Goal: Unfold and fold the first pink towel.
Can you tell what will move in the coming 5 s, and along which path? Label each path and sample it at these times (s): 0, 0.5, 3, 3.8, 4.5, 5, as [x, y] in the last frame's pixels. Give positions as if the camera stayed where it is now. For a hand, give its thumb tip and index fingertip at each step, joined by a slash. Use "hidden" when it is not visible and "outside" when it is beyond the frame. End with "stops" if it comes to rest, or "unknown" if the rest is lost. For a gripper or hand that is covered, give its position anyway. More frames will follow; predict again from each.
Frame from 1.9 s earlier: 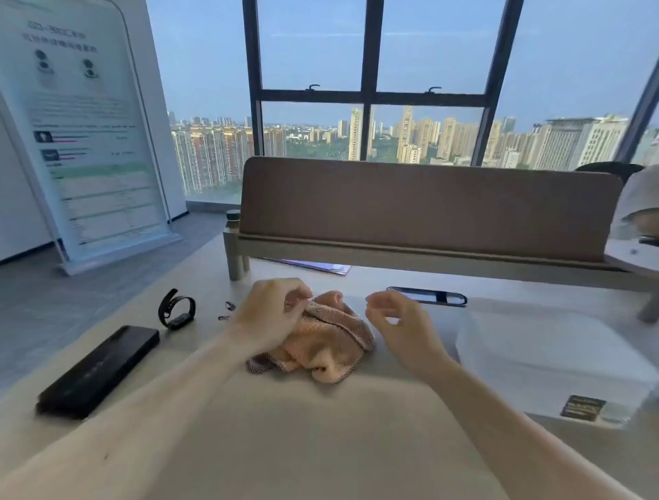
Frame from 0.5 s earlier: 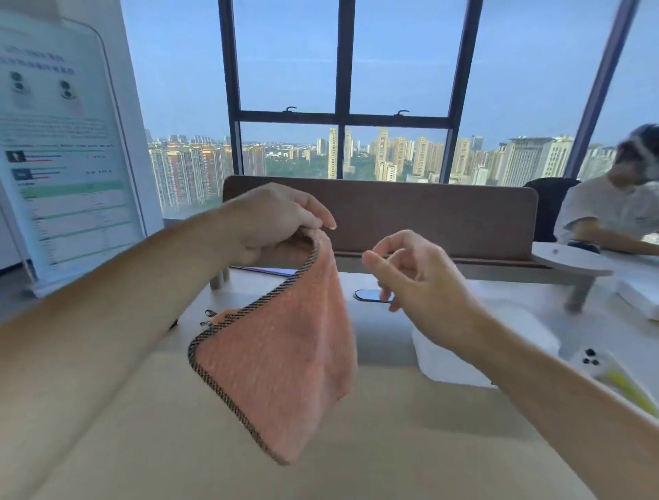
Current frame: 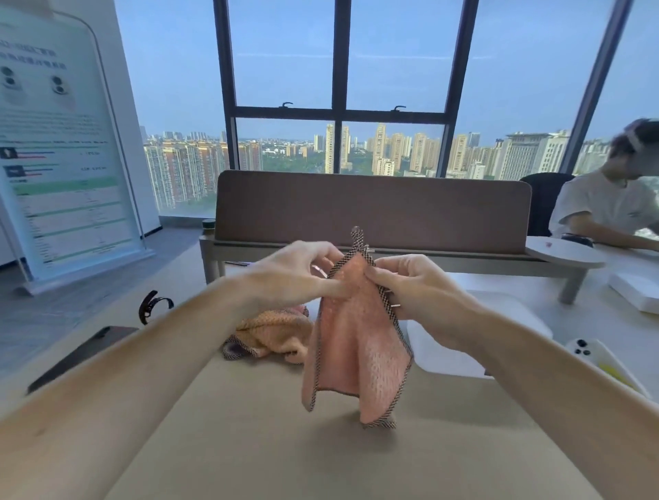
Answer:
pink towel with checkered trim: [358, 340] [371, 326] [353, 408] [350, 405] [351, 403] [358, 407]
left hand: [362, 291]/[353, 276] [294, 283]/[298, 295] [297, 419]/[296, 412] [296, 368]/[296, 369] [315, 365]/[314, 357] [351, 373]/[350, 371]
right hand: [364, 268]/[350, 289] [450, 250]/[433, 265] [437, 425]/[425, 419] [406, 377]/[404, 379] [407, 374]/[404, 373] [407, 371]/[404, 372]

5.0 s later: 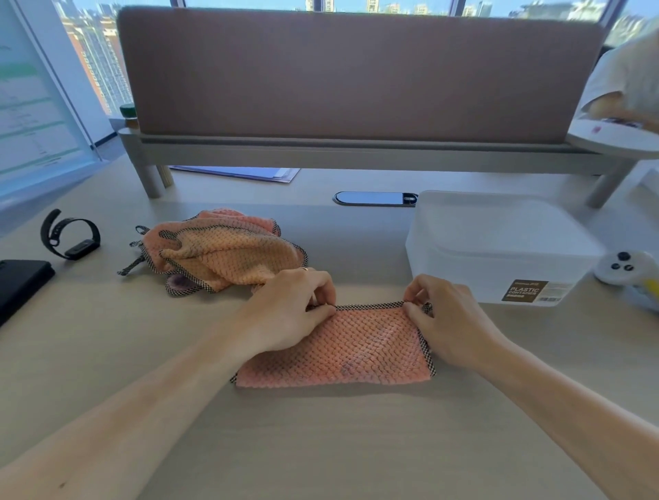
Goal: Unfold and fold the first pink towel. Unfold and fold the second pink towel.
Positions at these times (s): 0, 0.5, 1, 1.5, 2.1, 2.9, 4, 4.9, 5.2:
pink towel with checkered trim: [345, 347] [348, 345] [359, 343] [334, 348] [317, 348] [392, 353] [386, 300] [373, 259] [373, 259]
orange-pink towel with checkered trim: [229, 254] [229, 254] [229, 254] [229, 254] [229, 254] [229, 254] [229, 254] [252, 247] [247, 236]
left hand: [335, 307]/[334, 305] [338, 304]/[336, 303] [347, 327]/[347, 291] [310, 350]/[295, 291] [282, 314]/[277, 319] [418, 301]/[412, 308] [381, 310]/[377, 267] [269, 208]/[269, 211] [277, 175]/[261, 173]
right hand: [407, 302]/[403, 302] [408, 301]/[404, 301] [396, 299]/[398, 274] [359, 360]/[372, 301] [293, 395]/[317, 315] [419, 349]/[428, 342] [382, 337]/[393, 270] [304, 245]/[314, 214] [290, 178]/[297, 190]

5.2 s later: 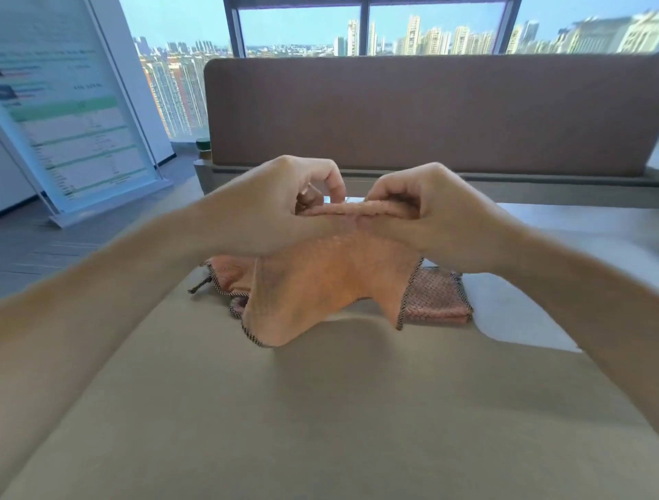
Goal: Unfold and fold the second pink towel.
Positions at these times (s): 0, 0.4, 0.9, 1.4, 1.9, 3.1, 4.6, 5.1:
orange-pink towel with checkered trim: [324, 273] [393, 303] [353, 388] [497, 370] [406, 408] [435, 484] [389, 450] [381, 372]
left hand: [357, 217]/[340, 214] [276, 241]/[275, 257] [446, 212]/[496, 221] [442, 422]/[420, 342] [413, 283]/[425, 292] [260, 238]/[265, 248] outside [318, 333]/[319, 333]
right hand: [365, 219]/[372, 230] [511, 225]/[502, 223] [467, 185]/[423, 237] [496, 227]/[457, 243] [383, 445]/[404, 330] [641, 262]/[604, 252] outside [456, 339]/[462, 346]

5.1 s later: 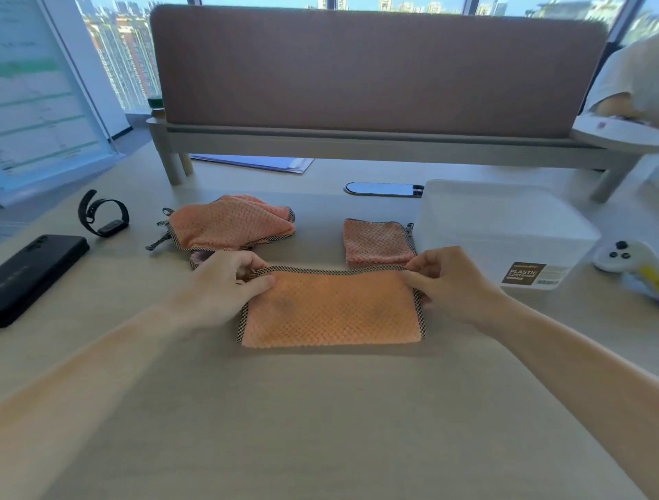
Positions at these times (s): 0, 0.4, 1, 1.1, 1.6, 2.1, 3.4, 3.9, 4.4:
orange-pink towel with checkered trim: [333, 307] [331, 312] [331, 309] [331, 310] [309, 310] [312, 295] [375, 314] [383, 313] [365, 311]
left hand: [275, 276]/[275, 276] [273, 288]/[264, 283] [264, 272]/[263, 275] [266, 276]/[263, 277] [270, 275]/[263, 276] [297, 236]/[301, 238] [404, 280]/[391, 280] [387, 249]/[387, 248] [348, 298]/[325, 259]
right hand: [400, 276]/[404, 281] [403, 286]/[403, 290] [403, 278]/[405, 285] [403, 279]/[405, 284] [287, 327]/[304, 272] [303, 305]/[320, 258] [425, 331]/[424, 327] [423, 295]/[426, 285] [379, 310]/[387, 266]

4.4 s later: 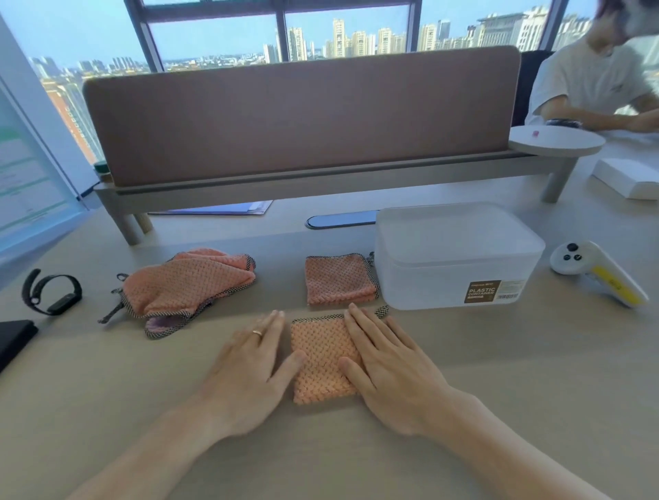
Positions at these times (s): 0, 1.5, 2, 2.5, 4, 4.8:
orange-pink towel with checkered trim: [327, 358] [327, 246] [349, 266] [337, 252] [335, 226] [329, 265]
left hand: [305, 349]/[284, 306] [320, 243]/[329, 214] [322, 284]/[327, 259] [327, 271]/[331, 243] [328, 228]/[334, 214] [329, 266]/[326, 247]
right hand: [341, 355]/[346, 306] [373, 352]/[380, 301] [391, 364]/[368, 310] [334, 302]/[329, 279] [342, 295]/[348, 253] [337, 322]/[355, 276]

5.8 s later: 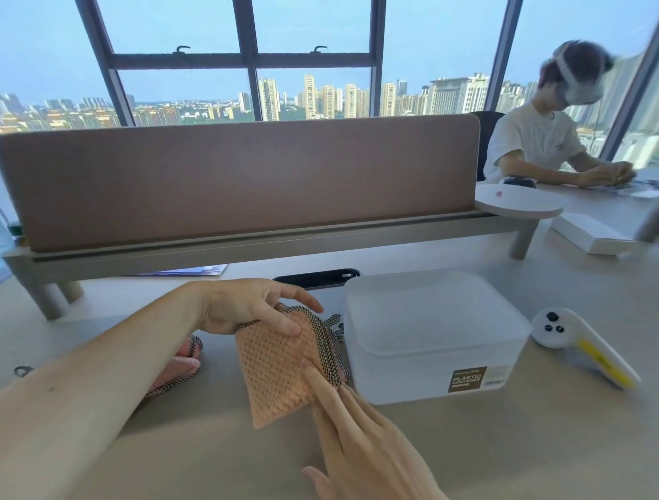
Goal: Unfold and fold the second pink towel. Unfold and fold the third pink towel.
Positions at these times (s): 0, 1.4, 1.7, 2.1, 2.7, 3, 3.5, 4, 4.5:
orange-pink towel with checkered trim: [286, 363] [299, 363] [310, 362] [315, 356] [293, 384] stops
pink towel with checkered trim: [177, 366] [177, 366] [177, 366] [177, 366] [88, 392] [68, 354] [120, 457] [205, 395] [176, 466]
left hand: [298, 332]/[320, 316] [336, 321]/[336, 325] [316, 317]/[320, 303] [318, 357]/[321, 320] [95, 346]/[101, 348] [55, 276]/[71, 297] [116, 343]/[123, 358] [218, 349]/[140, 262] [114, 403]/[168, 387]
right hand: [310, 493]/[315, 404] [295, 469]/[319, 410] [294, 461]/[332, 400] [284, 434]/[337, 402] [193, 492]/[212, 409] [75, 411]/[122, 279] [210, 360]/[183, 355] [165, 310]/[135, 312] outside/[239, 448]

